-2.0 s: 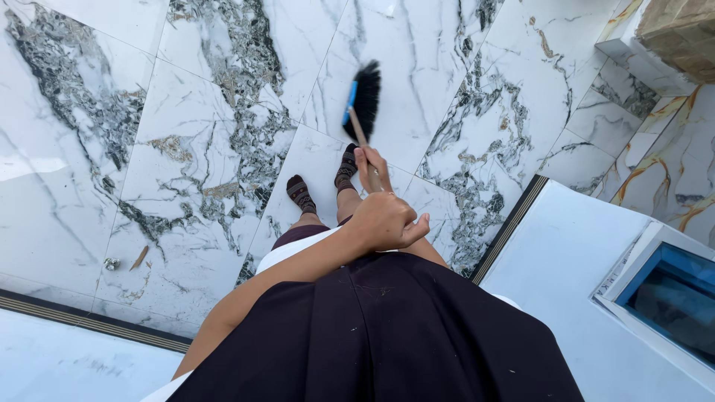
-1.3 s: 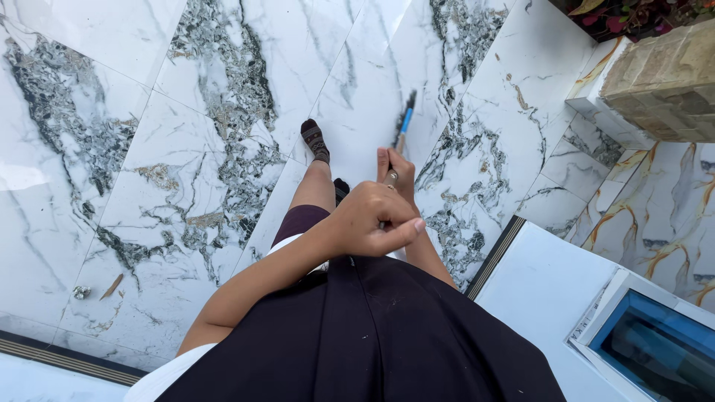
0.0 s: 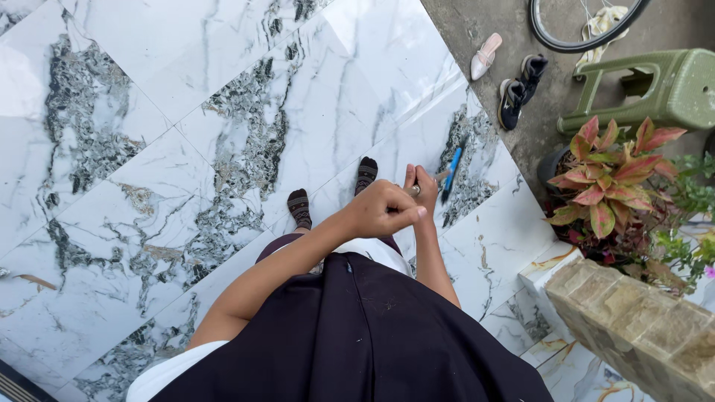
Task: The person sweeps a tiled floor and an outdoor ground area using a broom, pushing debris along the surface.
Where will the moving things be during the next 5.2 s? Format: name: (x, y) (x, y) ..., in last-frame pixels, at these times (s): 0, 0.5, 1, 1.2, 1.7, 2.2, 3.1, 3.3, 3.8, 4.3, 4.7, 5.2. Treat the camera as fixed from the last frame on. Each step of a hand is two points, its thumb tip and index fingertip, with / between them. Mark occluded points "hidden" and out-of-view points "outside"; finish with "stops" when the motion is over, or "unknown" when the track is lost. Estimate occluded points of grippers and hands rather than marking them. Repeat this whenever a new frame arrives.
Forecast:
blue broom with black bristles: (440, 178) (366, 92) (465, 66) (512, 72) outside outside (337, 31) (369, 142) (219, 44) (298, 215) (125, 140) outside
left hand: (419, 213)/(391, 223) (487, 171)/(457, 174) (581, 160)/(522, 166) (543, 85)/(500, 106) outside outside outside outside (282, 127)/(306, 110) (275, 95)/(316, 109) (152, 138)/(183, 138) outside/(16, 182)
right hand: (409, 162)/(415, 181) (375, 115)/(378, 123) (434, 100)/(445, 112) (463, 85)/(468, 99) outside outside (350, 50)/(355, 32) (380, 128)/(376, 113) (261, 92)/(263, 74) (342, 196)/(329, 180) (197, 150)/(191, 142) (123, 210)/(117, 196)

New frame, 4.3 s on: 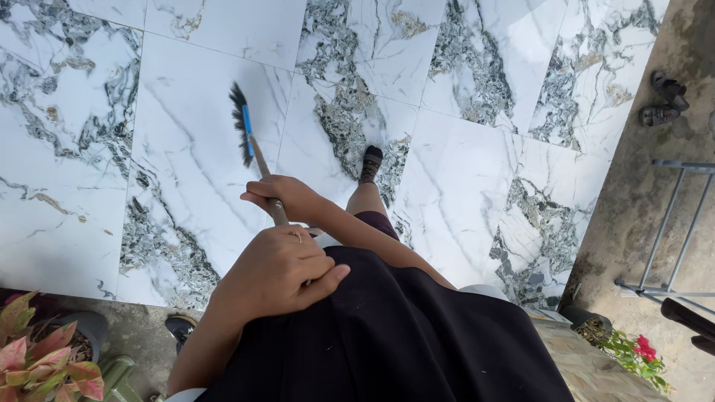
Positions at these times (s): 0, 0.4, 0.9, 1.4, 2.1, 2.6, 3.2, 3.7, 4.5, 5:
blue broom with black bristles: (263, 168) (432, 103) (481, 8) outside outside outside outside outside outside outside
left hand: (344, 270)/(311, 279) (412, 133)/(393, 147) (507, 50)/(464, 78) outside/(426, 10) outside outside outside outside outside outside
right hand: (243, 200)/(266, 201) (384, 127)/(392, 129) (400, 55)/(411, 63) (398, 22)/(405, 25) outside outside outside outside outside outside

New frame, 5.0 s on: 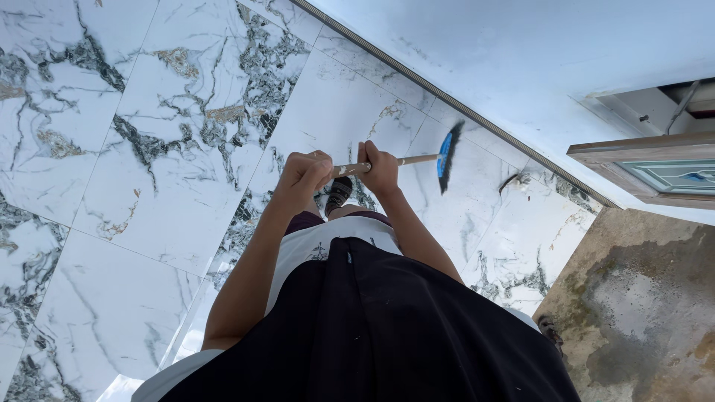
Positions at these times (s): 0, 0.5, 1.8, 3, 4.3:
blue broom with black bristles: (407, 161) (266, 4) outside outside outside
left hand: (327, 161)/(311, 187) (324, 72)/(308, 94) outside outside/(265, 3) outside
right hand: (359, 146)/(368, 158) (257, 48)/(276, 62) outside (203, 0)/(227, 4) outside

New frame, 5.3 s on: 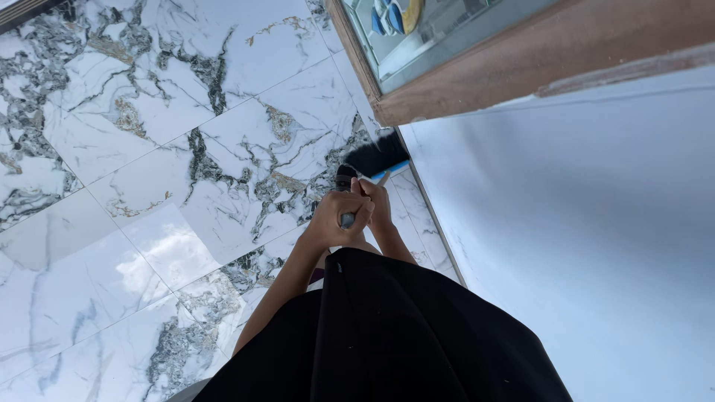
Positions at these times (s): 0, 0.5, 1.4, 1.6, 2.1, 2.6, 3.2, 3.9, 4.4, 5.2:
blue broom with black bristles: (380, 181) (430, 333) outside outside outside outside outside outside outside outside
left hand: (370, 209)/(363, 222) (389, 292)/(371, 310) outside outside outside outside outside outside outside outside
right hand: (354, 180)/(364, 198) (402, 286)/(406, 298) (462, 376)/(462, 383) (488, 399)/outside outside outside outside outside outside outside

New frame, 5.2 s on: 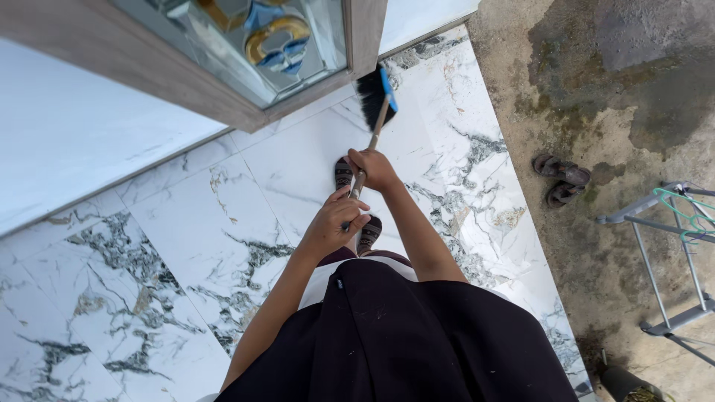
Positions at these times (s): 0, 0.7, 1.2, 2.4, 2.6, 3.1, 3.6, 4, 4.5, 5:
blue broom with black bristles: (377, 132) (488, 132) (369, 302) (358, 336) (402, 321) (588, 198) (616, 168) (674, 137) (512, 123) (555, 115)
left hand: (368, 217)/(353, 225) (459, 159)/(430, 157) (387, 294)/(370, 282) (360, 332)/(361, 301) (393, 315)/(391, 291) (497, 251)/(498, 235) (620, 192)/(612, 192) (632, 209)/(627, 203) (641, 177)/(617, 192) (540, 166)/(530, 173)
right hand: (348, 164)/(356, 164) (433, 121)/(436, 139) (375, 265)/(367, 271) (366, 287)/(348, 291) (395, 277)/(380, 282) (547, 189)/(540, 194) (560, 152)/(545, 166) (618, 145)/(604, 164) (463, 159)/(476, 163) (498, 139)/(509, 145)

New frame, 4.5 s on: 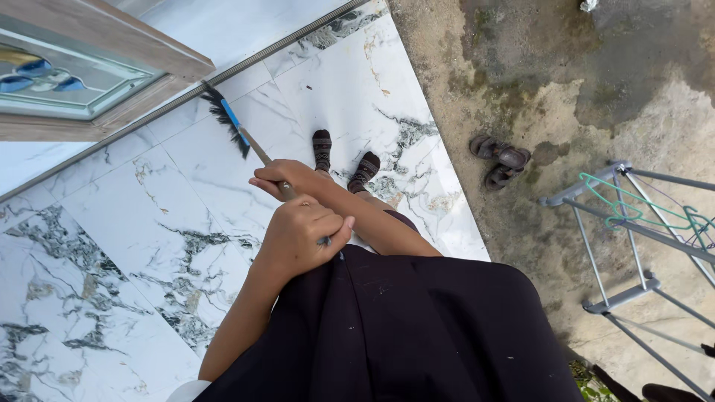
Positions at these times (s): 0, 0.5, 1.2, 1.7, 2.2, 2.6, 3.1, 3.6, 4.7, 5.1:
blue broom with black bristles: (259, 153) (373, 124) (145, 229) (232, 81) (384, 11) (246, 122) (119, 234) (223, 302) (161, 369) (316, 397)
left hand: (353, 220)/(331, 235) (331, 186)/(326, 193) (191, 238)/(197, 258) (310, 129)/(308, 149) (322, 63)/(319, 94) (310, 108)/(303, 135) (156, 206)/(171, 214) (167, 259)/(175, 258) (147, 348)/(156, 346) (227, 400)/(235, 393)
right hand: (248, 182)/(272, 182) (344, 143)/(357, 148) (182, 241)/(203, 227) (267, 113)/(283, 110) (342, 52)/(362, 49) (279, 134)/(286, 114) (156, 221)/(153, 210) (239, 267)/(238, 264) (182, 331)/(178, 328) (311, 371)/(309, 366)

